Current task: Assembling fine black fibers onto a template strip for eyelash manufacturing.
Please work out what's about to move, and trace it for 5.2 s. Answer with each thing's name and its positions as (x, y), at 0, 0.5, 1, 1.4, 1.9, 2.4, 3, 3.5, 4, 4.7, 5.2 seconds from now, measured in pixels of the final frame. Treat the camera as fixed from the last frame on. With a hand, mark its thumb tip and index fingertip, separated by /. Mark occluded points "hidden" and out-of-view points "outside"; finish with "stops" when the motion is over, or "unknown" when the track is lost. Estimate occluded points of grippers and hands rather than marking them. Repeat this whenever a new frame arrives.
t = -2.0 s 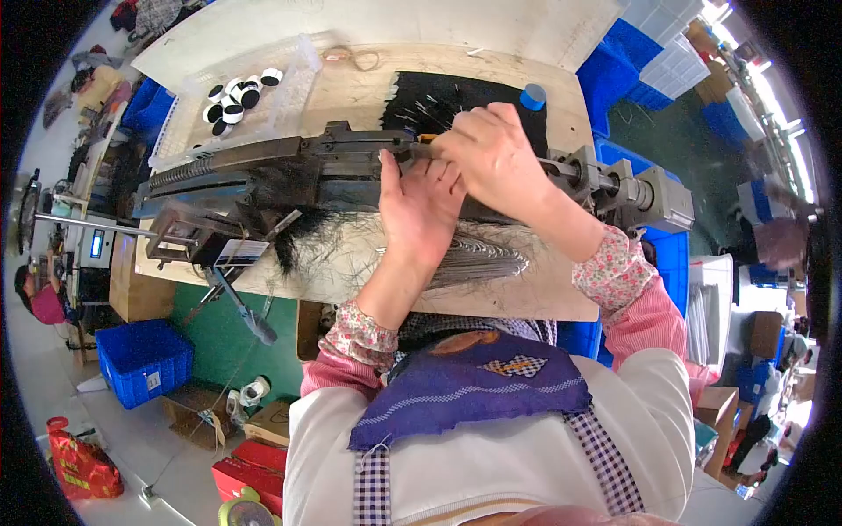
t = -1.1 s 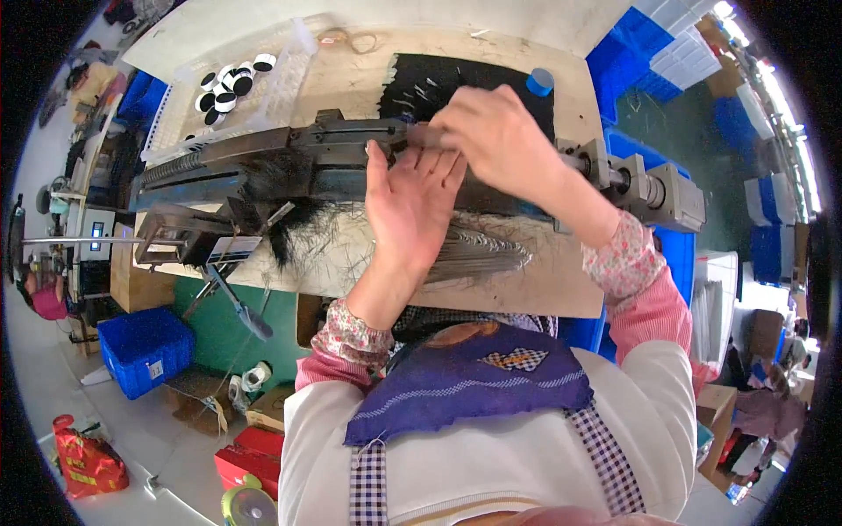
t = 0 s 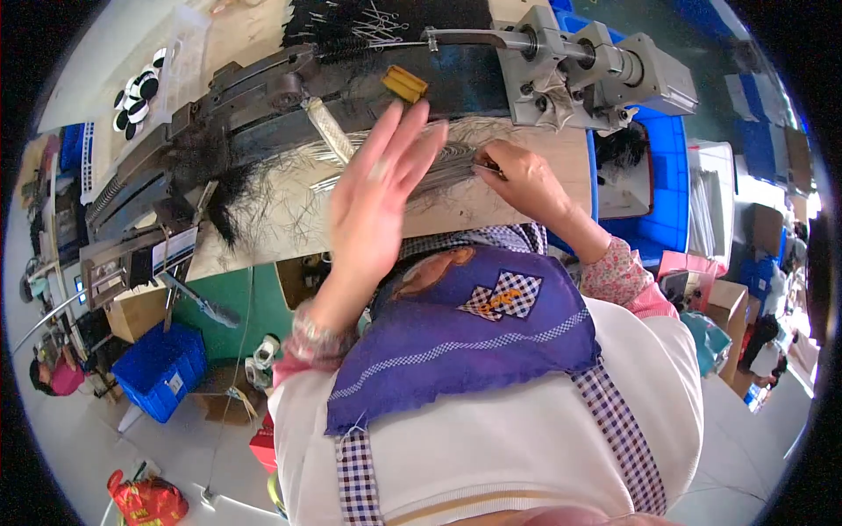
yellow fiber holder: (405, 84) (405, 84) (405, 84) (405, 84) (405, 84) (405, 84) (405, 84) (405, 84) (405, 84) (414, 76) (511, 90)
flat gray metal comb: (487, 163) (637, 119) (507, 159) (596, 181) (405, 178) (397, 51) (385, 33) (374, 16) (329, 43) (439, 46) (536, 69)
silver clamp lever: (330, 130) (330, 130) (330, 130) (330, 130) (330, 130) (322, 115) (203, 172) (203, 172) (210, 151) (315, 136) (315, 136)
blue-handled lever: (210, 309) (185, 314) (208, 297) stops
U-shaped brush wire: (375, 46) (375, 46) (375, 46) (375, 46) (375, 46) (348, 51) outside hidden hidden hidden hidden
U-shaped brush wire: hidden hidden hidden hidden hidden (344, 110) (439, 90) (345, 42) (320, 54) (377, 46) (377, 46)
left hand: (387, 161)/(403, 109) (205, 313)/(173, 334) (443, 189)/(460, 168) (519, 176)/(529, 108) (407, 198)/(406, 168) (373, 136)/(389, 139) (423, 112)/(415, 117) (316, 48)/(321, 39) (204, 124)/(234, 118) (206, 195)/(231, 188) (413, 53)/(427, 75)
right hand: (478, 172)/(487, 156) (607, 115)/(605, 102) (501, 165)/(503, 139) (594, 168)/(597, 151) (401, 204)/(396, 148) (413, 49)/(401, 38) outside (365, 43)/(347, 30) (329, 58)/(329, 48) (412, 66)/(425, 54) (508, 66)/(524, 66)

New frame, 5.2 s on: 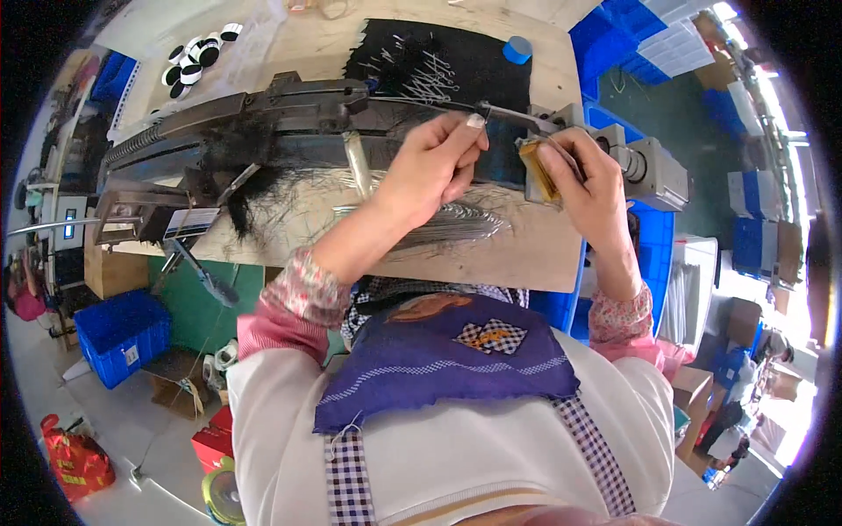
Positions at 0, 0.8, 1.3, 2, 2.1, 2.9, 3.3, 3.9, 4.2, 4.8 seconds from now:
yellow fiber holder: (538, 171) (421, 92) (386, 97) (405, 93) (407, 93) (421, 110) (449, 138) stops
flat gray metal comb: (563, 158) (436, 51) (427, 65) (413, 87) (416, 87) hidden hidden (472, 224) (498, 235) (576, 260)
blue-handled lever: (210, 281) (210, 281) (210, 281) (210, 281) (210, 281) (210, 281) (210, 281) (210, 281) (178, 280) (206, 290)
bundle of U-shaped wires: (447, 224) (447, 224) (447, 224) (447, 224) (447, 224) (447, 224) (351, 200) (368, 197) stops
left hand: (471, 120)/(476, 141) (401, 97)/(427, 115) (346, 97)/(420, 90) (340, 90)/(416, 84) (343, 91)/(416, 86) (390, 104)/(405, 105) (438, 191)/(428, 149) (358, 264)/(370, 242) (199, 280)/(164, 271) (499, 268)/(499, 180)
right hand: (542, 151)/(554, 153) (431, 80)/(418, 78) (432, 115)/(405, 89) (441, 91)/(425, 82) (442, 86)/(427, 78) (462, 196)/(462, 164) (443, 226)/(433, 208) (472, 226)/(473, 214) (492, 244)/(490, 222) (568, 270)/(571, 228)

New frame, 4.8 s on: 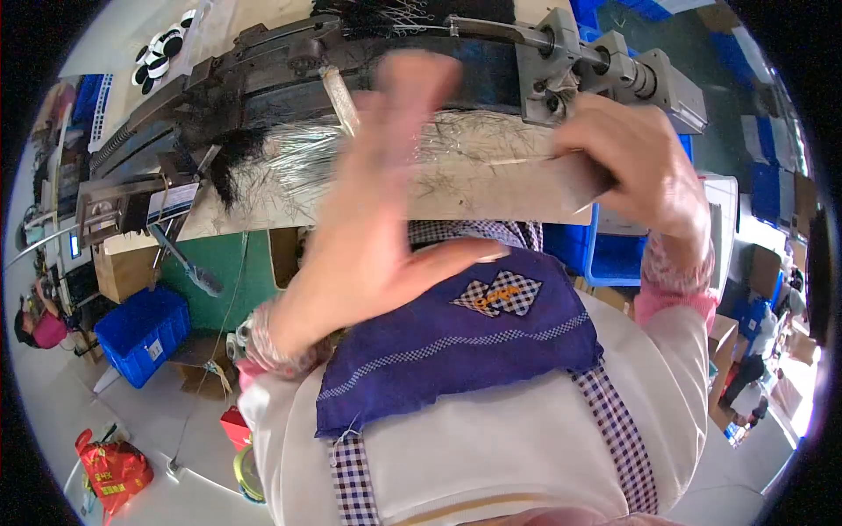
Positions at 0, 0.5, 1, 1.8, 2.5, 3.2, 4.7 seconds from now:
yellow fiber holder: (409, 64) (409, 64) (409, 64) (409, 64) (453, 88) (495, 115) (354, 36)
flat gray metal comb: (579, 180) (398, 40) outside (347, 23) (384, 91) (524, 101) (362, 27)
U-shaped brush wire: (401, 30) (370, 27) outside hidden hidden hidden hidden
U-shaped brush wire: hidden (324, 89) (332, 167) (383, 79) (416, 33) stops
left hand: (482, 196)/(458, 88) (353, 101)/(376, 111) (321, 170)/(330, 177) (301, 91)/(313, 85) (268, 154)/(288, 172) (365, 78)/(386, 98) (297, 56)/(373, 26)
right hand: (571, 193)/(568, 142) (428, 31)/(408, 21) outside (347, 29)/(345, 14) (401, 78)/(376, 68) (501, 106)/(512, 94) (399, 23)/(369, 11)

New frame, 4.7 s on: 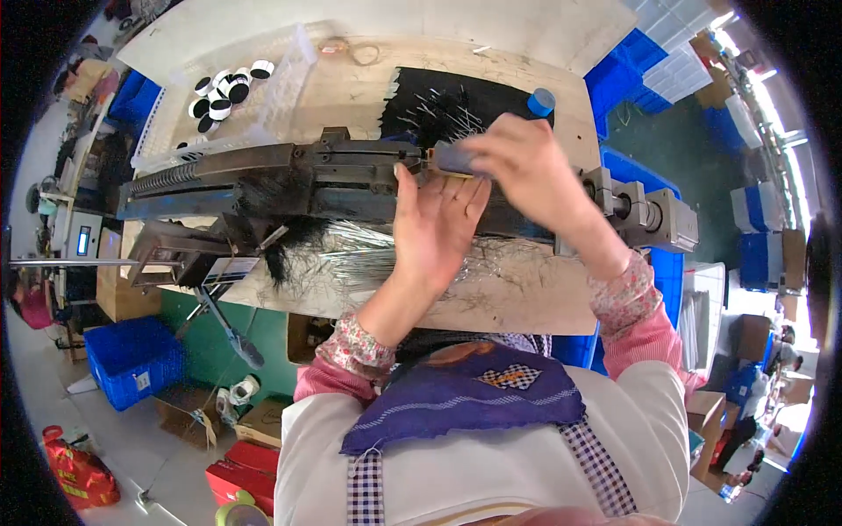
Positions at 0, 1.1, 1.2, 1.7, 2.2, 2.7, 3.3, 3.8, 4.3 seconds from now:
yellow fiber holder: (447, 164) (448, 161) (447, 162) (450, 162) (443, 165) (483, 199) stops
flat gray metal comb: (455, 158) (456, 138) (456, 153) (475, 125) hidden hidden (563, 255) (508, 213) (454, 176)
left hand: (394, 167)/(459, 156) (383, 167)/(449, 156) (383, 163)/(447, 150) (388, 167)/(449, 162) (400, 155)/(442, 162) (413, 247)/(434, 219) (320, 240)/(341, 243) (351, 226)/(345, 209) (341, 191)/(358, 200)
right hand: (484, 163)/(465, 146) (483, 144)/(469, 127) (481, 151)/(467, 140) (494, 133)/(486, 118) (471, 182)/(474, 167) (497, 267)/(496, 255) (559, 266)/(565, 254) (463, 163)/(465, 154) (483, 187)/(485, 179)

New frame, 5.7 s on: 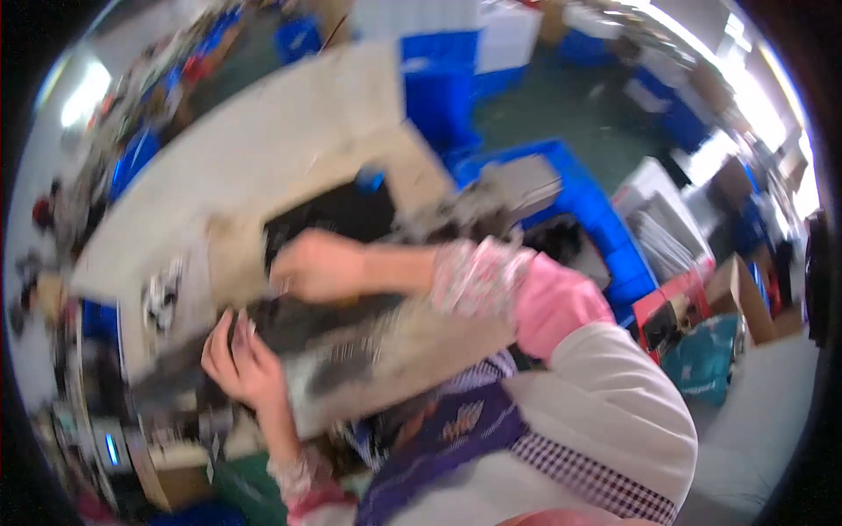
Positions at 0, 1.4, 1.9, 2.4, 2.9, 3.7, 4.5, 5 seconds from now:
yellow fiber holder: hidden (357, 284) (362, 297) (398, 301) (407, 237) (302, 278) (298, 286) (296, 285)
flat gray metal comb: hidden hidden hidden (404, 283) (425, 205) (310, 248) (297, 272) (302, 274)
left hand: (248, 324)/(243, 316) (252, 470)/(221, 477) (269, 436)/(250, 438) (240, 394)/(249, 393) (341, 263)/(354, 274) (310, 280)/(326, 284) (264, 311)/(304, 273) (262, 309)/(303, 276)
right hand: (291, 291)/(289, 285) (360, 277)/(361, 268) (354, 286)/(365, 276) (389, 291)/(393, 289) (394, 224)/(395, 226) (316, 269)/(307, 267) (321, 271)/(302, 266) (318, 263)/(309, 263)

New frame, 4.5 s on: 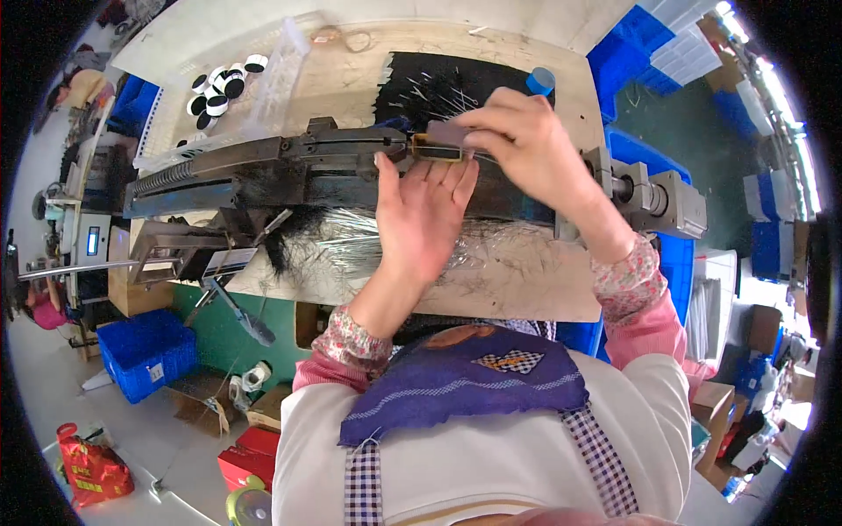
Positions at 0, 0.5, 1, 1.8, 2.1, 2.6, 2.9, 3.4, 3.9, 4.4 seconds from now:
yellow fiber holder: (438, 149) (438, 147) (434, 146) (417, 144) (432, 158) (473, 186) (473, 186) (473, 186) (473, 186) hidden
flat gray metal comb: (449, 134) (452, 139) (435, 137) hidden hidden (506, 243) (514, 239) (542, 224) (478, 158) hidden
blue-handled lever: (247, 321) (247, 321) (247, 321) (247, 321) (247, 321) (247, 321) (194, 340) (252, 329) stops
U-shaped brush wire: (465, 151) (465, 151) (465, 151) (465, 151) (465, 151) (465, 151) (465, 151) (465, 151) (447, 147) (449, 103)
U-shaped brush wire: hidden hidden hidden hidden hidden hidden hidden (483, 231) (388, 186) (507, 168)
left hand: (377, 153)/(448, 138) (379, 150)/(445, 140) (371, 153)/(437, 139) (354, 157)/(422, 148) (379, 141)/(430, 151) (418, 316)/(397, 262) (213, 356)/(175, 358) (458, 272)/(459, 246) (428, 208)/(443, 219) (494, 181)/(492, 186)
right hand: (478, 149)/(460, 131) (479, 140)/(469, 132) (460, 135)/(451, 127) (449, 150)/(454, 136) (463, 172)/(460, 151) (520, 248)/(516, 236) (555, 250)/(558, 241) (510, 227)/(504, 211) (504, 161)/(502, 155) (475, 116)/(485, 100)

